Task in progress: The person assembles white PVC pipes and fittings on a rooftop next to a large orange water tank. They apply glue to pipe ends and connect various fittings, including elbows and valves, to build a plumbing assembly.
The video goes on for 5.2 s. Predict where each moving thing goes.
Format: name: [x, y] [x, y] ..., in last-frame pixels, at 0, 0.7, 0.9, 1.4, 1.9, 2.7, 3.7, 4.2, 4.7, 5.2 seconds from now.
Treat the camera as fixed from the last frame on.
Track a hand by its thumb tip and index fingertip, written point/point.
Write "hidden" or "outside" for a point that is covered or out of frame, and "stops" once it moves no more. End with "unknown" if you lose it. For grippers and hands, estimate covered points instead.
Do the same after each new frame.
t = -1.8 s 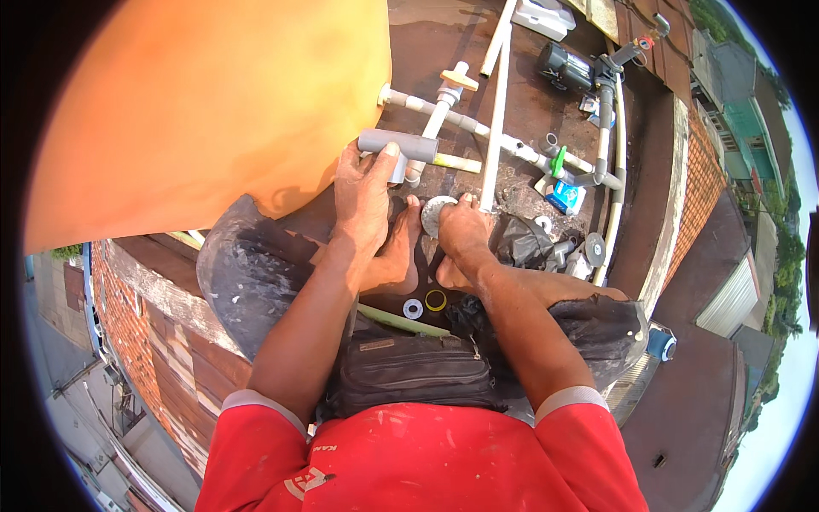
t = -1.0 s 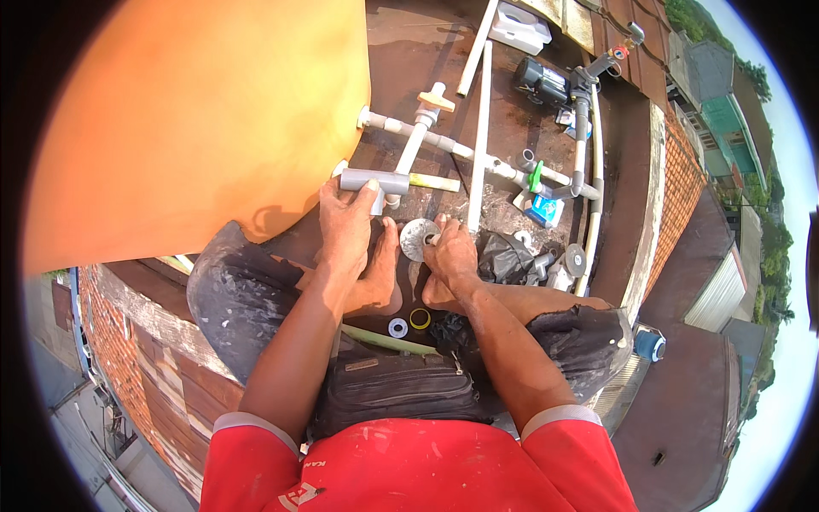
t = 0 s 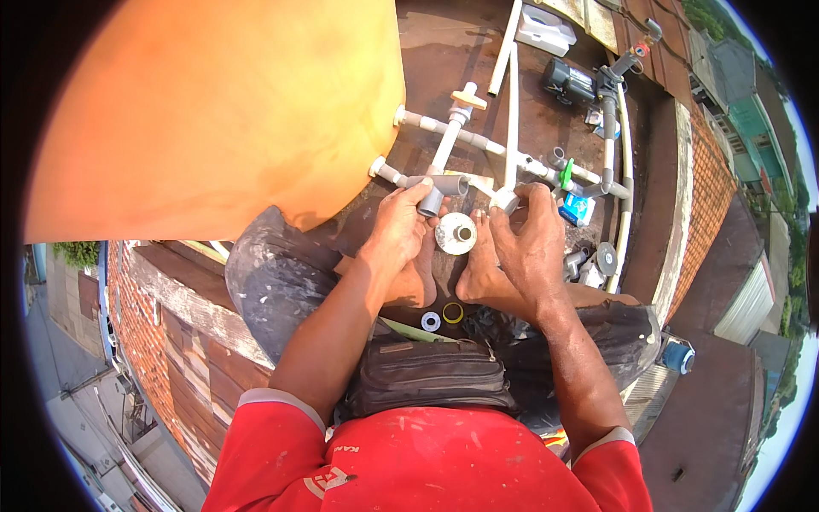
gray PVC tee fitting: [438, 188] [435, 178] [433, 173] [417, 167] [410, 168] [414, 171] [431, 180] [421, 174] [424, 173] [481, 166]
white glue cap with applicator brush: [500, 198] [498, 186] [501, 199] [483, 222] [464, 230] [460, 232] [460, 232] [483, 240] [496, 236] [544, 226]
left hand: [424, 179]/[434, 182] [429, 176]/[426, 166] [428, 173]/[419, 160] [413, 167]/[407, 159] [404, 166]/[398, 158] [410, 170]/[406, 159] [422, 175]/[422, 174] [417, 171]/[418, 170] [422, 169]/[419, 168] [494, 181]/[490, 171]
right hand: [499, 212]/[515, 196] [508, 198]/[511, 178] [507, 203]/[511, 194] [486, 226]/[495, 207] [466, 235]/[470, 223] [464, 235]/[469, 224] [459, 233]/[480, 215] [484, 241]/[491, 239] [496, 235]/[510, 230] [552, 221]/[556, 224]

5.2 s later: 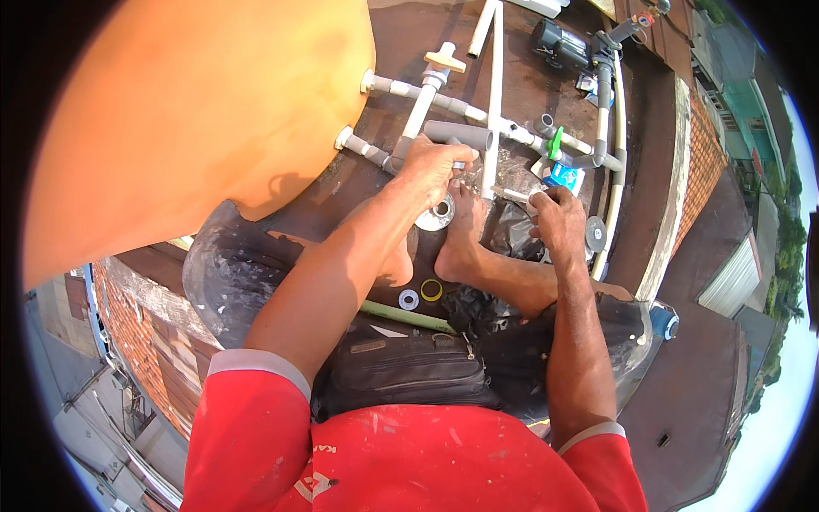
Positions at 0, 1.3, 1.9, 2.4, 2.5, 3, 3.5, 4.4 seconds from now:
gray PVC tee fitting: [457, 136] [494, 120] [482, 105] [474, 105] [474, 105] [468, 108] [476, 96] [376, 149]
white glue cap with applicator brush: [527, 201] [556, 205] [550, 208] [549, 194] [552, 201] [552, 192] [456, 205] [441, 208]
long white PVC pipe: [495, 99] [496, 101] [495, 96] [492, 94] [492, 94] [489, 96] [485, 101] [476, 100]
left hand: [472, 152]/[467, 141] [498, 117]/[503, 127] [486, 103]/[500, 118] [477, 103]/[495, 119] [476, 103]/[495, 119] [471, 104]/[491, 119] [477, 94]/[486, 114] [390, 162]/[380, 151]
right hand: [537, 197]/[541, 198] [562, 204]/[555, 207] [557, 202]/[549, 209] [558, 192]/[548, 197] [559, 196]/[550, 202] [560, 191]/[553, 190] [452, 212]/[462, 194] [467, 89]/[459, 97]

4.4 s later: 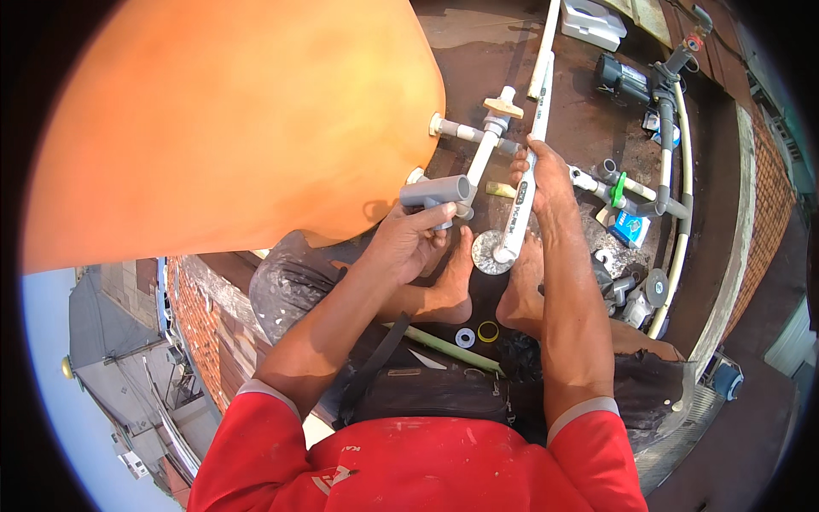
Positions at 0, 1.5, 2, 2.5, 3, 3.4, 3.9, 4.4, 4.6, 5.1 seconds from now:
gray PVC tee fitting: [436, 195] [455, 312] [445, 258] [448, 277] [456, 274] [401, 199] [418, 206] [411, 196] [399, 189] [377, 194]
long white PVC pipe: [535, 147] [514, 106] [524, 100] [487, 100] [488, 79] outside outside outside outside outside
black plastic bag: [600, 273] [600, 273] [600, 273] [600, 273] [600, 273] [600, 273] [559, 311] [582, 347] stops
gray PVC coupling: hidden hidden hidden hidden hidden hidden [600, 289] [600, 289] [600, 289] [587, 272]
left hand: [448, 208]/[441, 196] [466, 314]/[480, 318] [476, 266]/[465, 260] [463, 270]/[480, 274] [444, 239]/[471, 266] [387, 140]/[444, 202] [397, 141]/[451, 212] [385, 138]/[441, 201] [369, 136]/[424, 195] [349, 140]/[404, 194]
right hand: [527, 136]/[520, 144] [509, 34]/[510, 68] [507, 42]/[512, 69] [458, 42]/[466, 65] [452, 22]/[502, 52] [737, 336]/[734, 333] [540, 320]/[549, 311] [581, 310]/[583, 310] [590, 300]/[596, 299] [576, 268]/[586, 268]

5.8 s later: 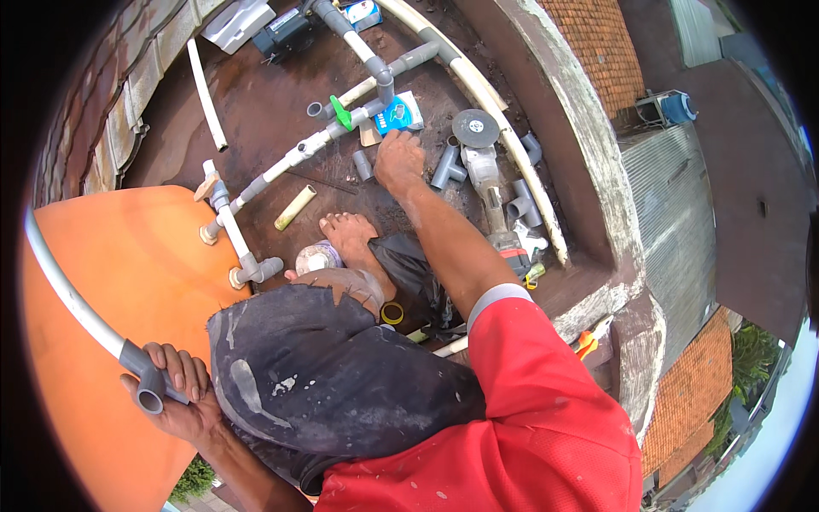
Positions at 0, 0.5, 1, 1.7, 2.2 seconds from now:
gray PVC tee fitting: [150, 376] [154, 382] [158, 394] [170, 381] [186, 301]
long white PVC pipe: [61, 287] [52, 279] [54, 305] [78, 295] [95, 217]
left hand: [124, 376]/[159, 364] [126, 382]/[163, 368] [129, 394]/[165, 380] [141, 379]/[176, 368] [161, 292]/[194, 292]
right hand: [383, 152]/[392, 141] [429, 290]/[436, 286] [445, 286]/[449, 286] [446, 281]/[450, 279] [370, 213]/[364, 186]

